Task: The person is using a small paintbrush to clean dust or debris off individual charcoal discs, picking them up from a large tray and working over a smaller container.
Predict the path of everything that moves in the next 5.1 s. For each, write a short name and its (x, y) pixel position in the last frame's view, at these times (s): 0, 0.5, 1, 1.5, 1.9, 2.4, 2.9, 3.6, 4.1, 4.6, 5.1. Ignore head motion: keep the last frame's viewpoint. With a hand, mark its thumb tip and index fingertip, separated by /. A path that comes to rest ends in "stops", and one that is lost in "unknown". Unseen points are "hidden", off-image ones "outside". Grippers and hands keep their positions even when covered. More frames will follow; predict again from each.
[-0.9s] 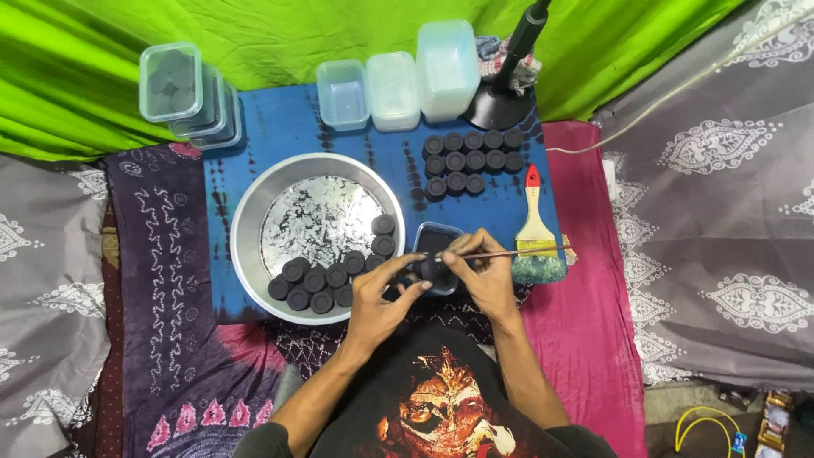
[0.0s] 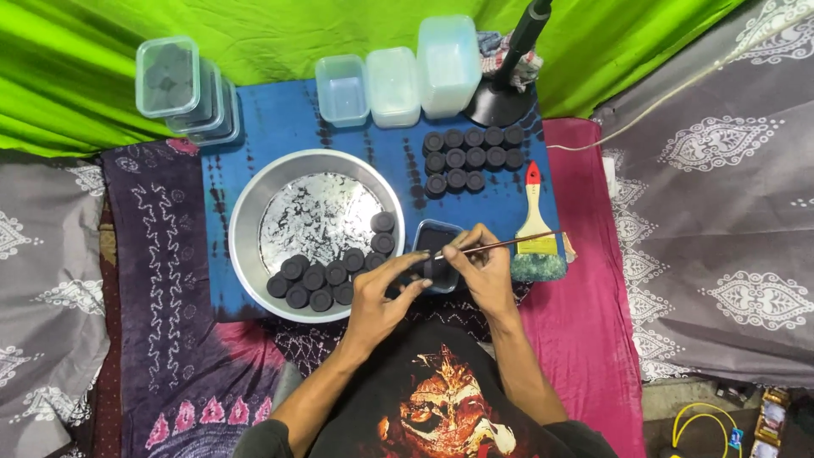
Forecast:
left hand: (428, 280)/(426, 259) (424, 279)/(419, 254) (419, 273)/(413, 252) (421, 270)/(413, 249) (424, 273)/(416, 250) (430, 277)/(423, 255) (427, 280)/(420, 257) (427, 282)/(421, 260) stops

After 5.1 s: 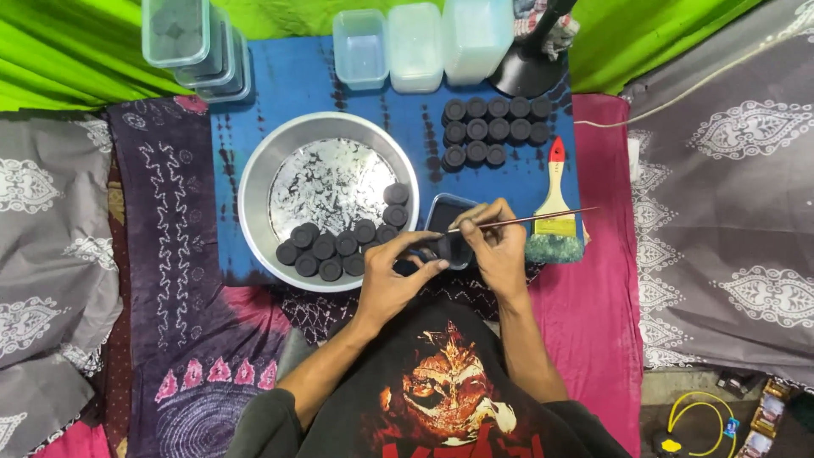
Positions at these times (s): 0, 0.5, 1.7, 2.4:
small thin paintbrush: (521, 219) (527, 217) (515, 227) (527, 237)
black charcoal disc: (449, 247) (451, 243) (432, 238) (438, 232)
left hand: (445, 261)/(436, 237) (448, 259)/(439, 232) (434, 248)/(428, 225) (430, 238)/(433, 214)
right hand: (460, 219)/(473, 224) (460, 217)/(475, 222) (440, 232)/(459, 235) (453, 234)/(470, 241)

